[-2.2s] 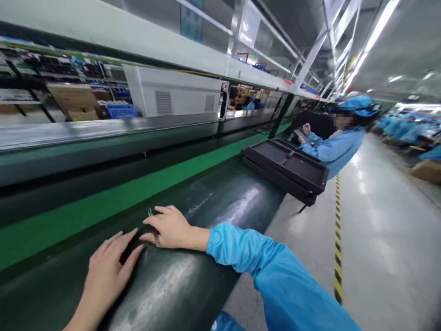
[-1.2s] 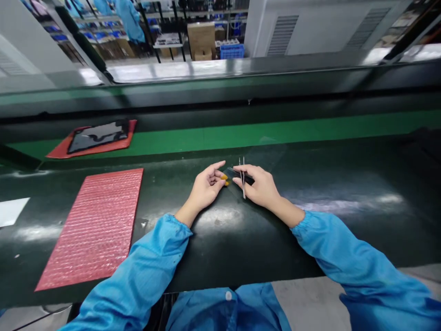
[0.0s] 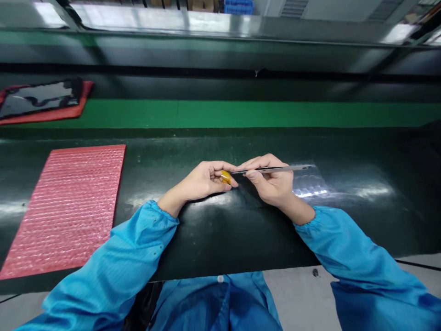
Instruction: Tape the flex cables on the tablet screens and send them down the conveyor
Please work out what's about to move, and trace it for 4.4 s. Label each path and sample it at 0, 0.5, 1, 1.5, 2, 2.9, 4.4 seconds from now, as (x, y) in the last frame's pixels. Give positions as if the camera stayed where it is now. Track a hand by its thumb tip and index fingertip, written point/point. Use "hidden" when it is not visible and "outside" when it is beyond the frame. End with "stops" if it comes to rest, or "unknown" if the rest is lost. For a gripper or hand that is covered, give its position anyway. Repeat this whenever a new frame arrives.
metal tweezers: (270, 169) (259, 168) (261, 163) stops
clear plastic tape backing sheet: (258, 188) (248, 188) (252, 188) (259, 189) stops
left hand: (231, 191)/(238, 173) (233, 182)/(229, 168) (234, 179)/(226, 172) (233, 177)/(229, 175) (232, 177)/(229, 177) stops
right hand: (246, 173)/(243, 169) (235, 173)/(235, 170) (238, 167)/(238, 167) (236, 168)/(237, 170) stops

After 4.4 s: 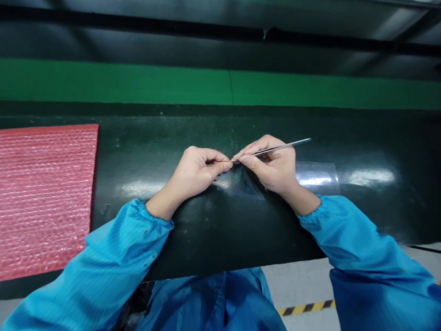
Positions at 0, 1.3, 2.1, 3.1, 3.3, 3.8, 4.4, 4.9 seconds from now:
metal tweezers: (272, 150) (273, 147) (279, 140) (303, 129) (304, 125) (343, 126) (368, 128) outside
clear plastic tape backing sheet: (263, 181) (262, 180) (264, 182) (264, 184) (259, 181) (279, 178) stops
small yellow tape piece: hidden (227, 165) (234, 163) (259, 148) (260, 144) (295, 143) (328, 138) (404, 130)
left hand: (234, 166)/(230, 169) (234, 156)/(230, 166) (232, 167)/(231, 163) (232, 167)/(230, 166) (228, 163)/(228, 165) (113, 167)/(104, 163) (238, 134)/(222, 117) (387, 93)/(378, 93)
right hand: (239, 160)/(242, 157) (241, 161)/(245, 155) (249, 149)/(259, 144) (276, 128)/(274, 133) (284, 125)/(280, 130) (309, 123)/(305, 126) (353, 119)/(346, 125) outside/(414, 126)

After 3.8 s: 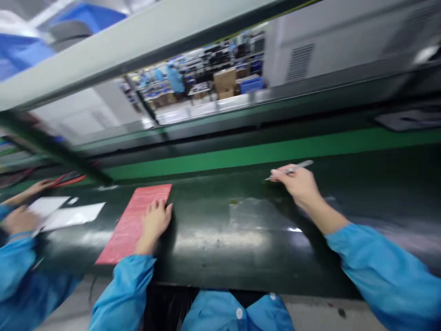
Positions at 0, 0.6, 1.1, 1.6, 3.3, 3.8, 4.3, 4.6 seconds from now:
metal tweezers: (290, 170) (321, 168) (385, 161) (406, 161) (307, 173) (196, 198) (177, 208) (175, 210)
small yellow tape piece: (267, 183) (295, 178) (350, 166) (365, 163) (287, 183) (179, 217) (161, 230) (162, 231)
tablet screen with flex cable: (410, 120) (410, 120) (410, 120) (384, 128) (183, 204) (190, 210) (184, 205) (184, 205)
left hand: (166, 206)/(162, 205) (231, 181)/(224, 174) (351, 143)/(347, 143) (363, 140)/(362, 138) (172, 171)/(170, 170) (174, 182)/(176, 181) (172, 203)/(175, 198) (177, 200)/(179, 199)
right hand: (265, 171)/(273, 173) (301, 165)/(306, 168) (376, 153)/(365, 162) (392, 150)/(381, 161) (286, 173)/(303, 175) (178, 205)/(196, 204) (160, 220)/(180, 216) (159, 221)/(180, 217)

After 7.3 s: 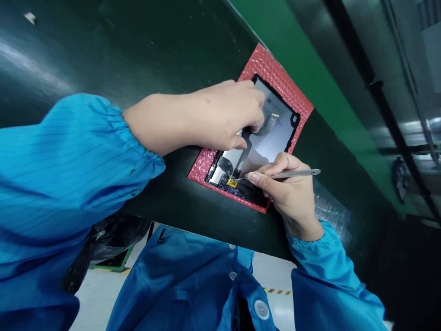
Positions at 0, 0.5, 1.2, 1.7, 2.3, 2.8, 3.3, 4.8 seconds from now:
metal tweezers: (280, 175) (280, 175) (281, 176) (282, 175) (282, 176) (282, 176) (286, 176) (333, 200)
left hand: (244, 144)/(254, 136) (242, 143)/(251, 135) (243, 143)/(253, 139) (245, 144)/(253, 138) (239, 146)/(249, 135) (239, 167)/(251, 150) (249, 189)/(251, 167) (245, 171)/(259, 147)
right hand: (246, 178)/(272, 179) (248, 178)/(271, 178) (247, 178)/(272, 179) (248, 177)/(271, 178) (249, 178)/(272, 179) (249, 180)/(268, 179) (255, 180)/(267, 180) (299, 179)/(303, 179)

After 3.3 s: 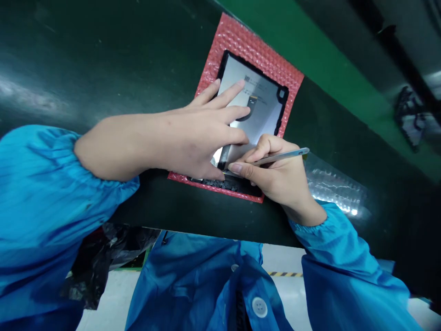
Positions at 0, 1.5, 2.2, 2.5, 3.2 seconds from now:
metal tweezers: (269, 160) (329, 179) (391, 187) (387, 189) (304, 205)
small yellow tape piece: hidden (216, 176) (216, 176) (216, 176) (211, 147)
tablet screen with flex cable: (241, 125) (241, 125) (241, 125) (241, 125) (239, 116)
left hand: (236, 180)/(238, 156) (231, 161)/(246, 133) (225, 178)/(240, 129) (232, 173)/(237, 132) (210, 154)/(213, 123)
right hand: (232, 169)/(253, 167) (287, 160)/(295, 159) (362, 161)/(363, 165) (382, 169)/(374, 164) (302, 201)/(290, 194)

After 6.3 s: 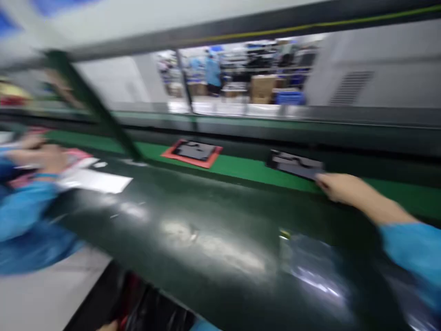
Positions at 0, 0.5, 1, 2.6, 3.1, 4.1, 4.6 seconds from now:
metal tweezers: hidden hidden hidden hidden (333, 232) (321, 234) (322, 271)
tablet screen with flex cable: hidden hidden hidden hidden (284, 197) (266, 229) (263, 234)
stack of red bubble wrap sleeves: hidden outside (268, 174) (165, 220) stops
red bubble wrap sleeve: hidden hidden hidden (262, 207) (260, 217) (254, 235) (249, 233)

